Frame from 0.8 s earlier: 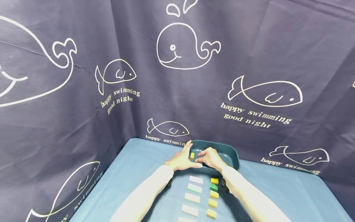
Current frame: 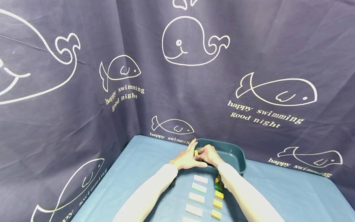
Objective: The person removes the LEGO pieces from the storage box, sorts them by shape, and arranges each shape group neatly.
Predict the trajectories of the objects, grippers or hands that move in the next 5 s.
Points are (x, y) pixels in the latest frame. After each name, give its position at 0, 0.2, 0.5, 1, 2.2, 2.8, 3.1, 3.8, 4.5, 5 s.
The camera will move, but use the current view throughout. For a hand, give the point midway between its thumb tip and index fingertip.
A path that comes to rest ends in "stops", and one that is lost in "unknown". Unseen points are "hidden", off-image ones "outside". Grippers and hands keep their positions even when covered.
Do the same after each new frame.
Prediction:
small yellow LEGO brick: (196, 152) (197, 152) (197, 151) (200, 151) (211, 161) (216, 179) (218, 192) (216, 215) outside outside
right hand: (199, 157) (199, 156) (200, 154) (205, 153) (216, 165) (221, 184) (223, 196) (222, 221) outside outside

